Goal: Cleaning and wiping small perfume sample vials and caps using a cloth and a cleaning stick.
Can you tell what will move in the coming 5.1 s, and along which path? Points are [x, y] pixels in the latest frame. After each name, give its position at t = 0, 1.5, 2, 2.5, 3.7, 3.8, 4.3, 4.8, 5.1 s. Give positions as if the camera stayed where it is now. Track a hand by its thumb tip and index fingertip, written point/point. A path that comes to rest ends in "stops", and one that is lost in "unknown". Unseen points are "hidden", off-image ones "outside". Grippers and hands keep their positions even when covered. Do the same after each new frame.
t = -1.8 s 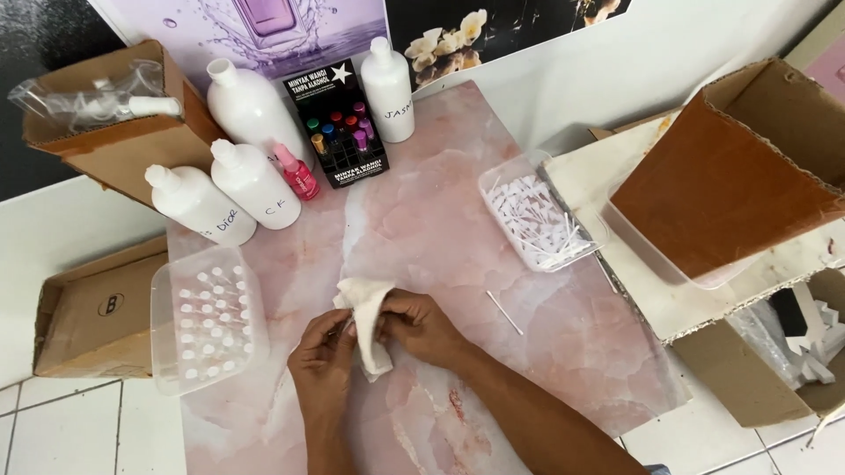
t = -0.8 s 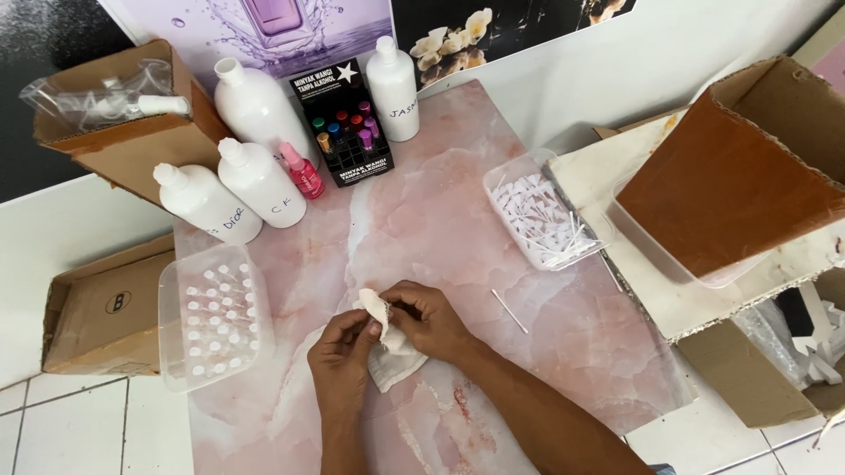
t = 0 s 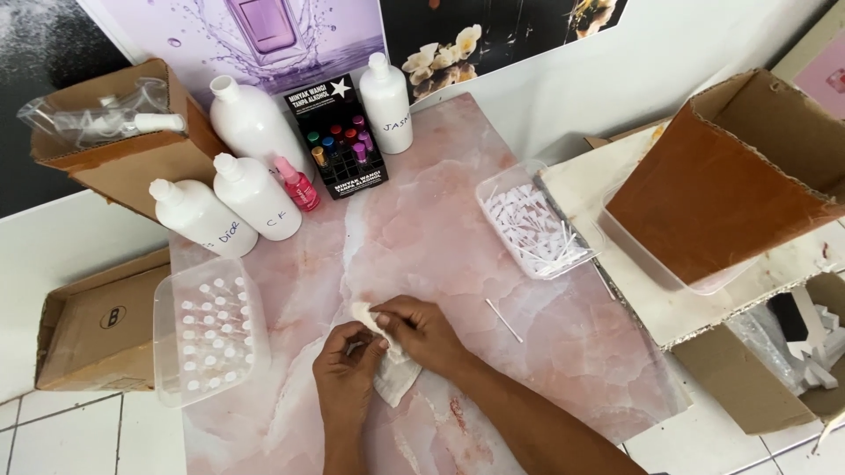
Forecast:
small off-white cloth: [391, 359] [381, 331] [387, 343] [385, 339] [384, 339] [382, 339] [377, 326] [354, 332] [359, 348]
small clear sample vial: [374, 336] [337, 325] [363, 339] [362, 334] hidden hidden [346, 328] [348, 336] [349, 341]
left hand: [386, 343]/[370, 329] [344, 329]/[341, 312] [367, 339]/[365, 319] [372, 333]/[364, 316] [370, 343]/[361, 323] [378, 340]/[366, 316] [364, 334]/[340, 303] [356, 336]/[358, 322] [360, 356]/[361, 347]
right hand: [379, 317]/[368, 311] [386, 303]/[379, 307] [382, 321]/[371, 318] [381, 314]/[372, 307] [379, 324]/[369, 309] [380, 324]/[376, 310] [382, 319]/[374, 311] [378, 333]/[361, 338] [375, 338]/[364, 320]

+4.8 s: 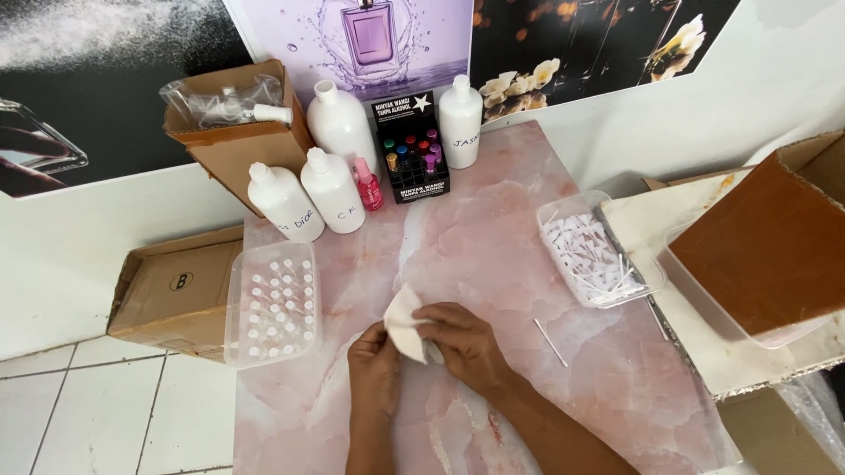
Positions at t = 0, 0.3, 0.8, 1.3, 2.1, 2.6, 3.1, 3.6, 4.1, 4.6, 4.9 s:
small off-white cloth: [408, 325] [409, 342] [427, 339] [434, 315] [428, 325] [434, 308] [425, 322] stops
small clear sample vial: [399, 329] [399, 334] [399, 341] [392, 323] [411, 324] [416, 328] [422, 333] [419, 331] [323, 305] [264, 258] [263, 265]
left hand: [406, 331]/[409, 318] [407, 350]/[411, 342] [410, 341]/[416, 332] [399, 325]/[383, 306] [409, 328]/[415, 315] [420, 338]/[414, 310] [421, 334]/[426, 308] [415, 342]/[418, 310] [272, 322]/[287, 294] [236, 277]/[246, 260] [239, 280]/[249, 262]
right hand: [430, 330]/[415, 332] [425, 335]/[417, 316] [430, 325]/[425, 308] [458, 311]/[460, 277] [444, 323]/[434, 323] [433, 335]/[426, 326] [431, 344]/[426, 319] [433, 336]/[418, 314] [326, 306]/[321, 294] [275, 254]/[266, 250] [278, 262]/[269, 261]

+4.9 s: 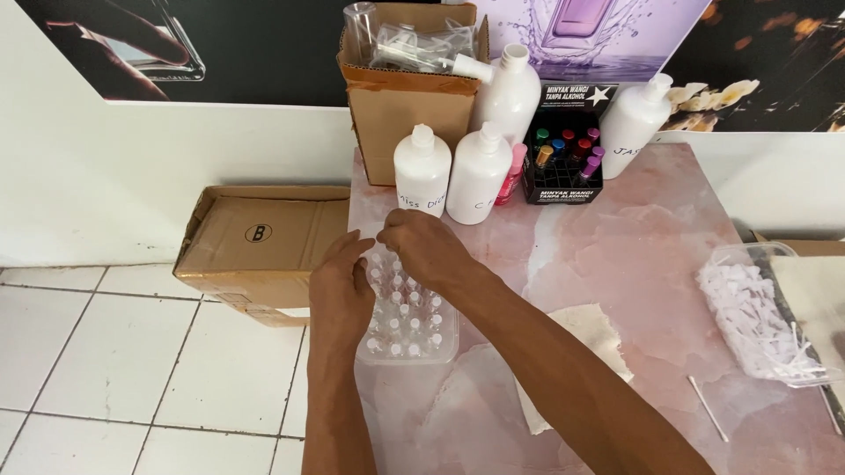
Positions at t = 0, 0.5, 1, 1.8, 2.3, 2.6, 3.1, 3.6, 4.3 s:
small off-white cloth: [576, 359] [576, 359] [576, 359] [569, 362] outside stops
small clear sample vial: [380, 247] hidden hidden [394, 258] stops
left hand: [358, 260]/[372, 241] [361, 258]/[372, 240] [393, 260]/[398, 242] [515, 379]/[516, 353] [840, 373]/[837, 351] outside outside outside outside
right hand: [393, 246]/[383, 242] [388, 238]/[372, 234] [437, 260]/[429, 254] [598, 432]/[595, 408] outside outside outside outside outside

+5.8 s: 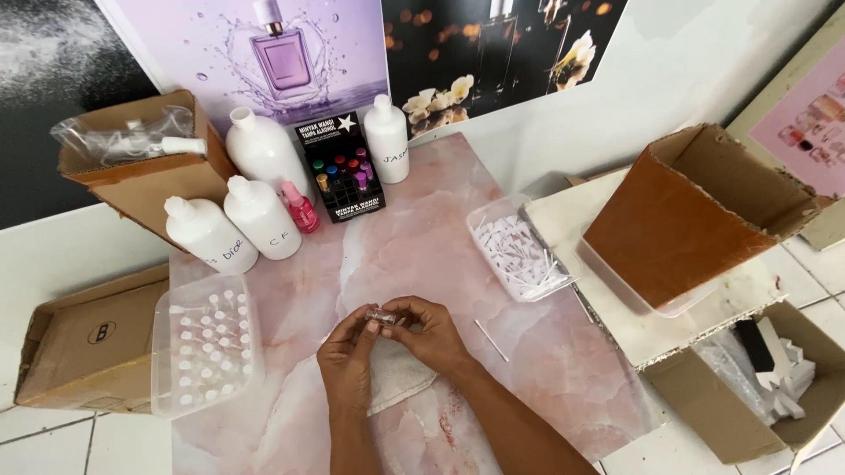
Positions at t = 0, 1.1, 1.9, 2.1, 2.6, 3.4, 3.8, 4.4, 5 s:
small off-white cloth: [396, 369] [391, 359] [397, 351] [397, 348] [389, 358] [384, 346] [381, 348] [392, 346] [392, 351]
small clear sample vial: [383, 317] [357, 320] [370, 324] [372, 323] [367, 318] [360, 329] [367, 328] [375, 325] [369, 317]
left hand: [377, 323]/[370, 305] [357, 330]/[355, 308] [374, 332]/[374, 311] [379, 329]/[377, 310] [373, 325]/[372, 310] [390, 329]/[369, 298] [377, 330]/[366, 306] [387, 328]/[378, 305] [378, 326]/[364, 306]
right hand: [381, 330]/[383, 311] [399, 316]/[405, 299] [402, 299]/[406, 306] [400, 297]/[399, 303] [386, 320]/[376, 310] [391, 312]/[386, 303] [382, 320]/[373, 304] [385, 317]/[381, 314] [387, 322]/[372, 320]

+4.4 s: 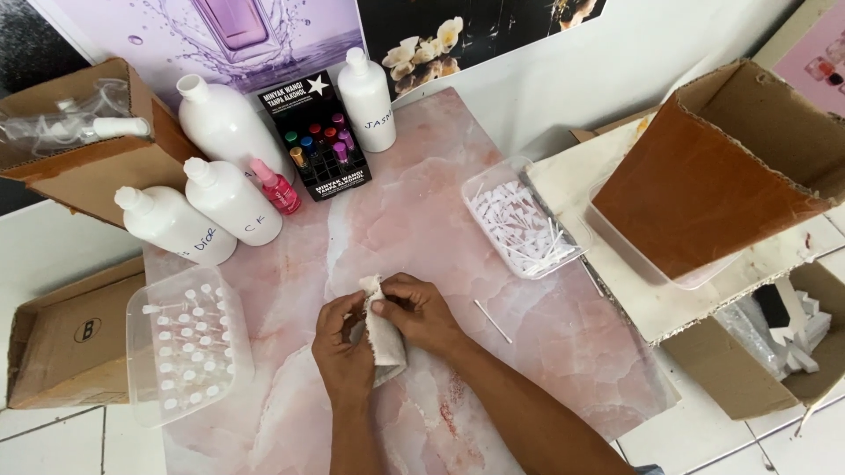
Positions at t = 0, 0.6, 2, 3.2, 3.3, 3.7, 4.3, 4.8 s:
small off-white cloth: [383, 334] [382, 340] [383, 332] [373, 322] [375, 321] [371, 321] [375, 332] [380, 340]
left hand: [375, 316]/[364, 293] [365, 314]/[349, 293] [369, 318]/[351, 297] [354, 312]/[340, 302] [357, 313]/[344, 303] [351, 312]/[352, 302] [367, 322]/[357, 308] [341, 312]/[339, 297]
right hand: [373, 305]/[369, 301] [375, 310]/[358, 309] [380, 300]/[377, 300] [399, 279]/[377, 305] [397, 277]/[416, 311] [371, 317]/[372, 314] [371, 314]/[375, 317] [376, 298]/[369, 311]

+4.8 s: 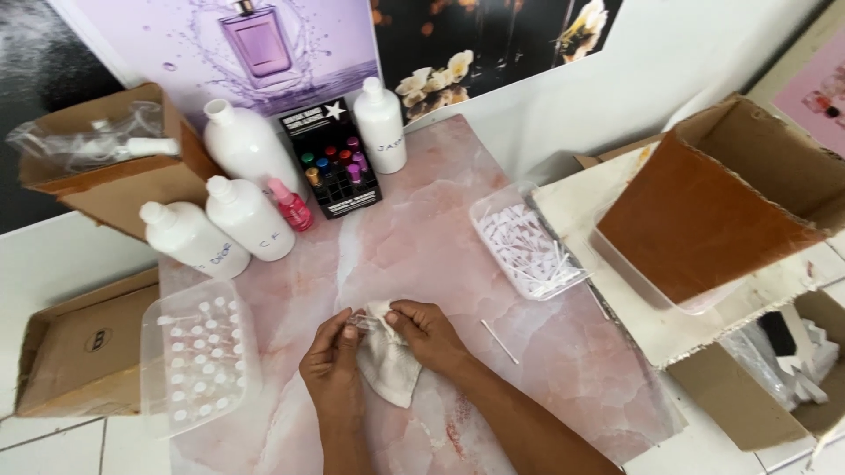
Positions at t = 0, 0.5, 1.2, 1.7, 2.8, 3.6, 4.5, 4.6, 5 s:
small off-white cloth: [389, 355] [393, 338] [396, 337] [394, 337] [382, 321] [378, 340] [374, 337] [372, 338] [393, 341]
left hand: [353, 326]/[351, 311] [355, 328]/[350, 309] [365, 330]/[361, 317] [371, 335]/[365, 319] [368, 327]/[353, 316] [368, 333]/[361, 320] [366, 331]/[361, 314] [366, 334]/[360, 315] [367, 331]/[367, 319]
right hand: [387, 313]/[379, 326] [394, 306]/[394, 305] [384, 329]/[380, 315] [383, 334]/[387, 325] [379, 326]/[370, 318] [386, 329]/[367, 322] [392, 326]/[370, 327] [392, 325]/[368, 329] [384, 319]/[380, 312]

